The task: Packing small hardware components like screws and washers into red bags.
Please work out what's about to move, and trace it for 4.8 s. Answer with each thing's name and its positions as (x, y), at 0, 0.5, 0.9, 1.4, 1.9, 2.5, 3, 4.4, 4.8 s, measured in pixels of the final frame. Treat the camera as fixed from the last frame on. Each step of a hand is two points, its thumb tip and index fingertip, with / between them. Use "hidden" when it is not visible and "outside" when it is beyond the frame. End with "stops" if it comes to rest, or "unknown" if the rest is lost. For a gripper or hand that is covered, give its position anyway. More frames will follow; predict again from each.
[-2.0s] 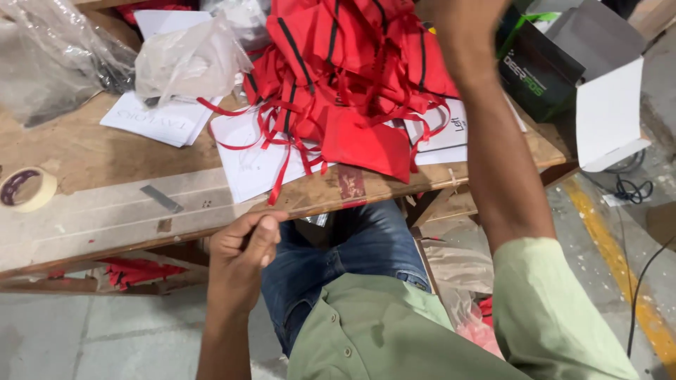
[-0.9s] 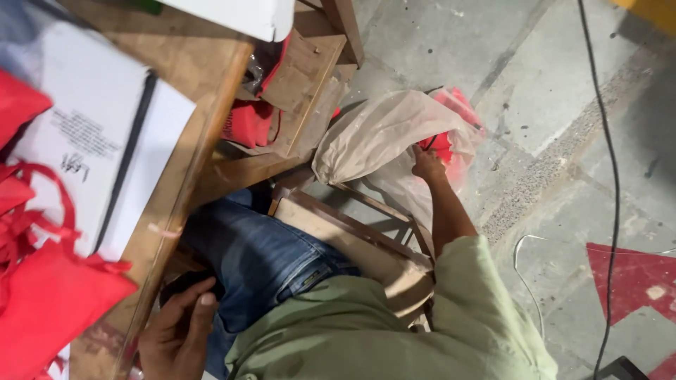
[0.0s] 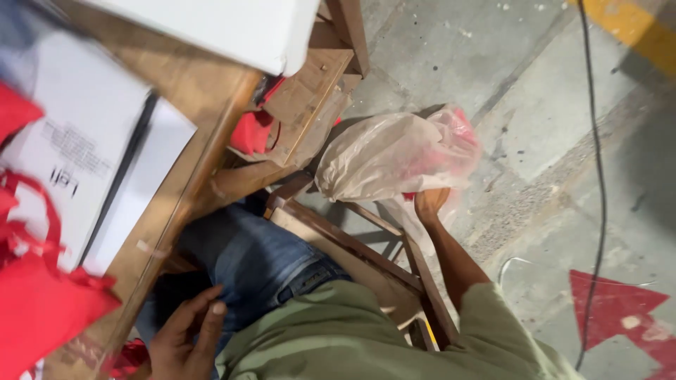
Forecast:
red zippered HARDWARE pouch: (425, 193) (326, 299) outside outside outside outside outside outside outside
left hand: (220, 308)/(215, 290) outside/(222, 350) outside outside outside outside outside outside outside
right hand: (420, 177)/(425, 176) (369, 290)/(351, 279) outside outside outside outside outside outside outside

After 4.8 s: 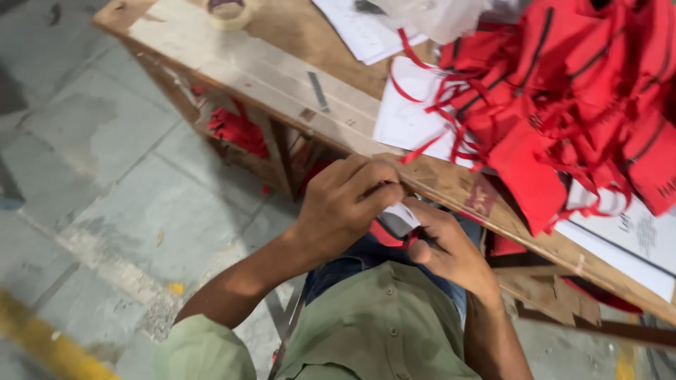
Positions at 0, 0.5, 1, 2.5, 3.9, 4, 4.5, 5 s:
red zippered HARDWARE pouch: (389, 230) (336, 118) (329, 88) (323, 99) stops
folded white instruction sheet: (399, 216) (240, 149) (292, 170) (357, 199) (417, 187) (419, 186) (417, 206) (387, 180)
left hand: (390, 201)/(393, 192) (165, 153)/(167, 147) (223, 157)/(228, 158) (370, 226)/(329, 140) (389, 229)/(375, 163) (390, 230)/(376, 169) (392, 240)/(381, 186) (381, 221)/(375, 181)
right hand: (401, 240)/(389, 216) (359, 100)/(356, 91) (365, 99)/(360, 105) (387, 260)/(365, 212) (386, 237)/(385, 204) (387, 244)/(386, 209) (395, 239)/(395, 217) (374, 232)/(390, 178)

